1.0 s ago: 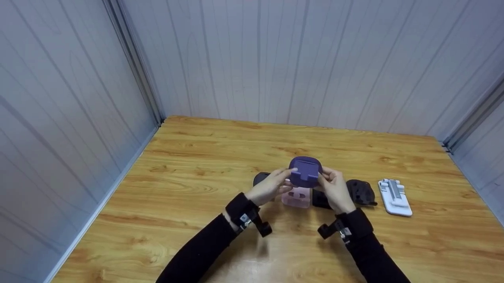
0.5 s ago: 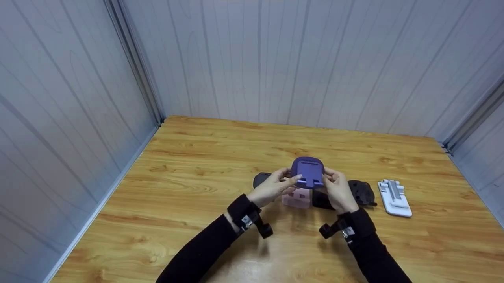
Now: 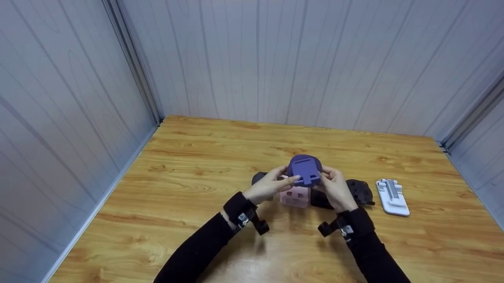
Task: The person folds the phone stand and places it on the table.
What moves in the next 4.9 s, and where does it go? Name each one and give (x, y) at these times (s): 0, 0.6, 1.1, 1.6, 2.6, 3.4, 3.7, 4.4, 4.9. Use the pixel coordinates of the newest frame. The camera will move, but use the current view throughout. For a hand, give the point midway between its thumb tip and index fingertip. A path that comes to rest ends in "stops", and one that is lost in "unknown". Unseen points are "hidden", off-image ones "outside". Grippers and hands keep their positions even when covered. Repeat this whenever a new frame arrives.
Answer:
left hand: (295, 172) (294, 175) (294, 179) stops

